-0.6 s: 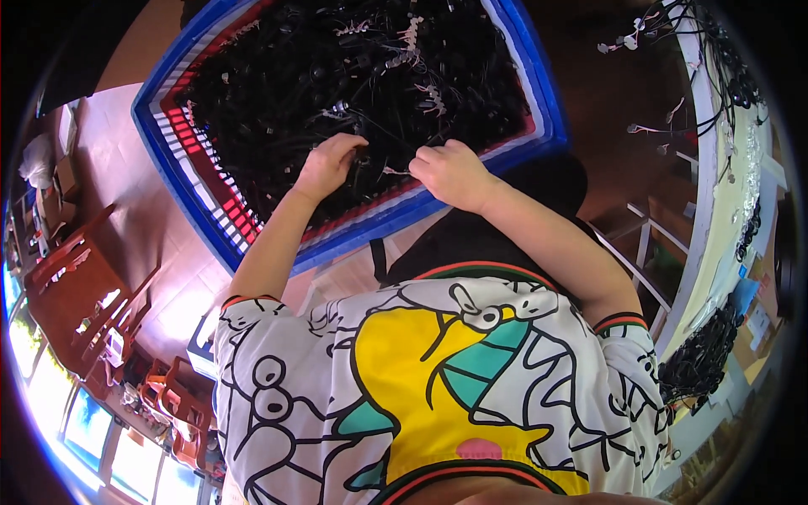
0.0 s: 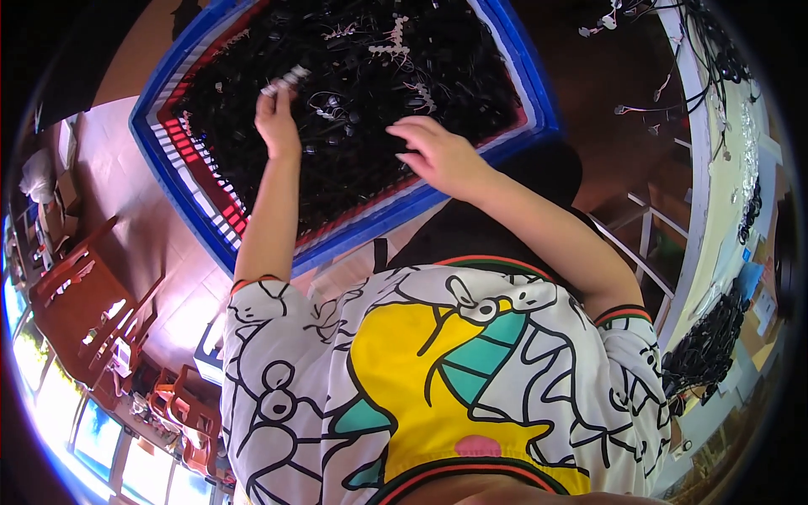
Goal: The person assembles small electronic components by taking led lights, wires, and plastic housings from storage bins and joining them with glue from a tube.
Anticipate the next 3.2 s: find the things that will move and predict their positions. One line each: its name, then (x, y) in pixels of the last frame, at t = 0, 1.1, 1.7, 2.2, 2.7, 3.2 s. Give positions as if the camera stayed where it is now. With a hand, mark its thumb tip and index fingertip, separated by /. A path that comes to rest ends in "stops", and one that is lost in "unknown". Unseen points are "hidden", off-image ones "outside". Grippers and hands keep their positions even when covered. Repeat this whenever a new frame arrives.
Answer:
bunch of white LEDs with black wires: (285, 81) (355, 58) (352, 48) (365, 40) (365, 40) hidden
bunch of white LEDs with black wires: (422, 96) (422, 96) (422, 96) (424, 100) (417, 115) (399, 144)
left hand: (295, 98)/(282, 87) (342, 64)/(339, 59) (338, 54)/(334, 50) (413, 109)/(424, 100) (408, 116)/(410, 111) (303, 180)/(280, 149)
right hand: (408, 157)/(398, 135) (497, 156)/(493, 151) (496, 155)/(492, 150) (497, 153)/(492, 148) (432, 136)/(435, 117) (408, 159)/(415, 166)

